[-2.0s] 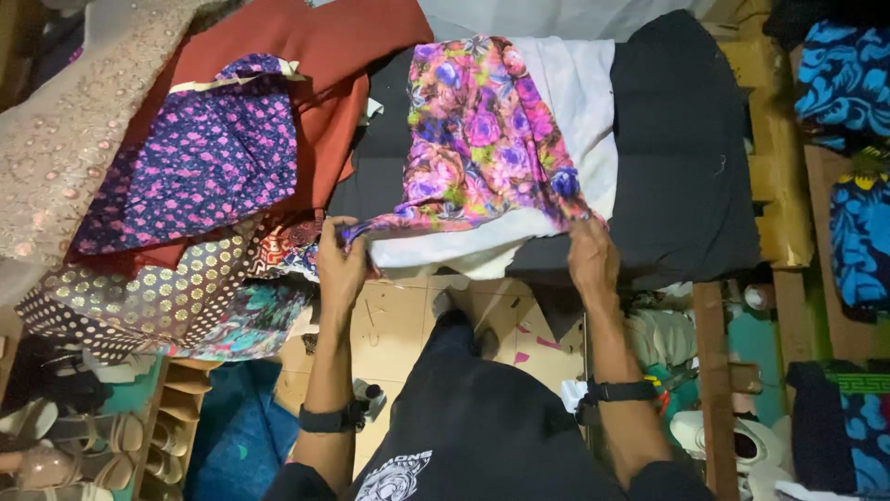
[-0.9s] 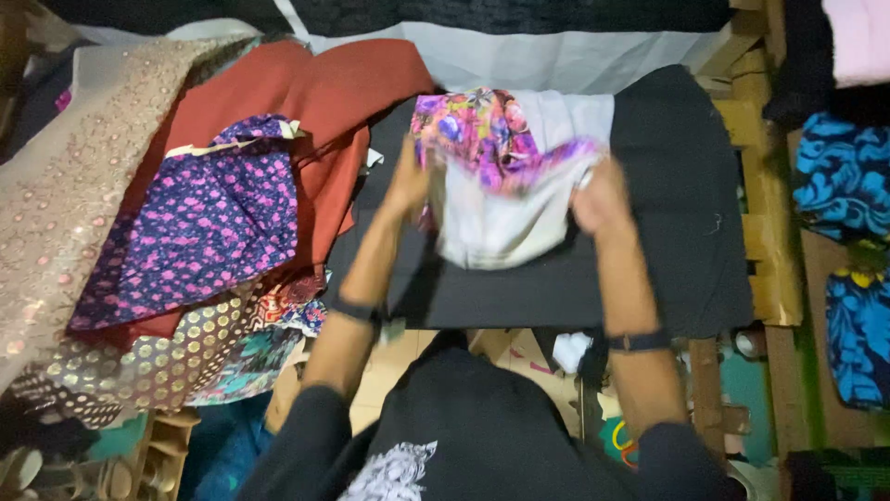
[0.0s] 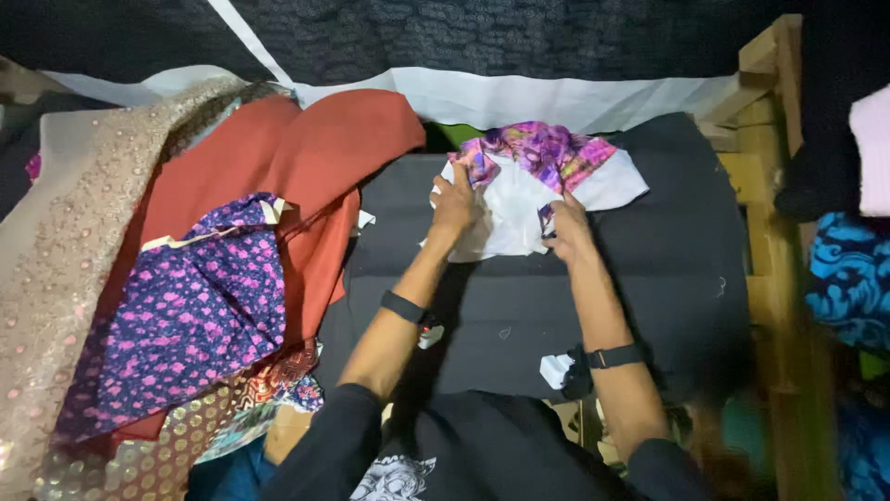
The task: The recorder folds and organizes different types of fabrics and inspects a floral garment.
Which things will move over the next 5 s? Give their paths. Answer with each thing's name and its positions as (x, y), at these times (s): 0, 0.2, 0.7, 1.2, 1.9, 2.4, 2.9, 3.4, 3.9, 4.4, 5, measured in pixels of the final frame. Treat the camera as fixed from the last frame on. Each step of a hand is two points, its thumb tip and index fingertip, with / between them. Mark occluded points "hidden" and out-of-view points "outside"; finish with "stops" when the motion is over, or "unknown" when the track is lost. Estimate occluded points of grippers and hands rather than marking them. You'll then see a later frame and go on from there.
pink and purple floral garment with white lining: (526, 184) (519, 174) (519, 117) (537, 73) (534, 191) (523, 315) (518, 380) (508, 370) (513, 298) (517, 262) (532, 247)
left hand: (478, 192)/(462, 160) (480, 176)/(468, 152) (437, 76)/(427, 46) (410, 26)/outside (391, 184)/(378, 179) (362, 384)/(361, 377) (369, 497)/(369, 490) (371, 497)/(370, 470) (370, 339)/(383, 311) (409, 308)/(409, 307) (473, 357)/(488, 317)
right hand: (554, 200)/(551, 184) (536, 188)/(537, 176) (626, 109)/(620, 90) (676, 86)/(678, 70) (693, 238)/(698, 220) (656, 414)/(658, 379) (632, 499)/(631, 477) (626, 481)/(618, 460) (644, 354)/(649, 346) (631, 309)/(644, 302) (584, 359)/(588, 319)

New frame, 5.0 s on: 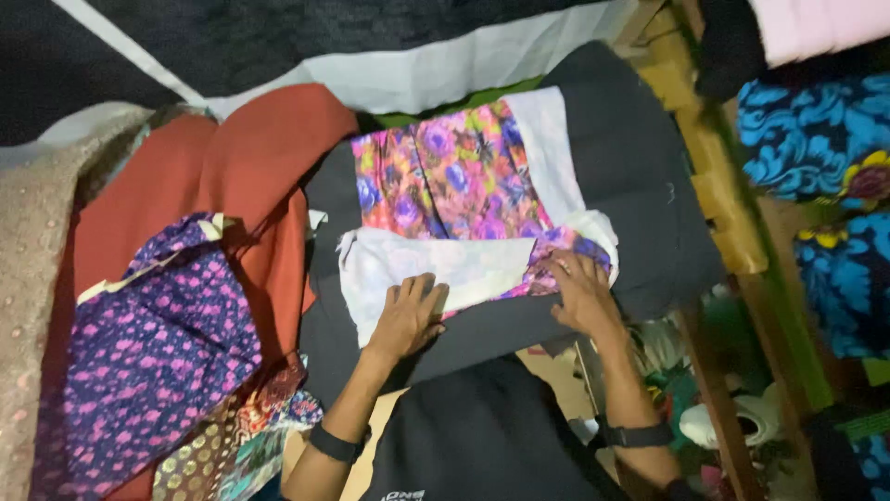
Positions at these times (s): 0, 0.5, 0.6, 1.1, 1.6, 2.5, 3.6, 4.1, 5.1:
pink and purple floral garment with white lining: (470, 209) (475, 209) (473, 212) (471, 220) (471, 224) (468, 214) (445, 254) (459, 250) (469, 237)
left hand: (443, 328)/(446, 285) (419, 309)/(426, 293) (427, 314)/(432, 292) (410, 305)/(406, 269) (390, 240)/(395, 207) (391, 301)/(398, 282) (367, 382)/(368, 378) (465, 294)/(446, 292) (532, 220)/(550, 195)
right hand: (547, 301)/(541, 263) (568, 287)/(557, 271) (568, 286)/(558, 271) (532, 279)/(537, 243) (536, 240)/(544, 204) (583, 280)/(592, 251) (572, 341)/(555, 331) (570, 277)/(572, 268) (590, 252)/(603, 243)

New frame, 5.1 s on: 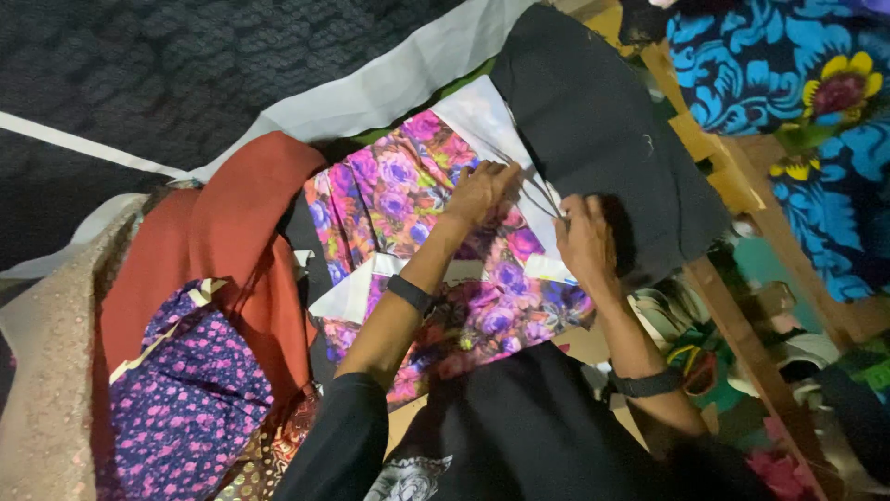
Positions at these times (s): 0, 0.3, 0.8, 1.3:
pink and purple floral garment with white lining: (438, 230) (437, 244) (445, 250) (454, 243)
left hand: (501, 198)/(513, 169) (494, 194)/(498, 188) (457, 137)/(451, 129) (528, 175)/(535, 153)
right hand: (556, 219)/(568, 206) (515, 230)/(524, 222) (510, 233)/(525, 227) (569, 233)/(595, 203)

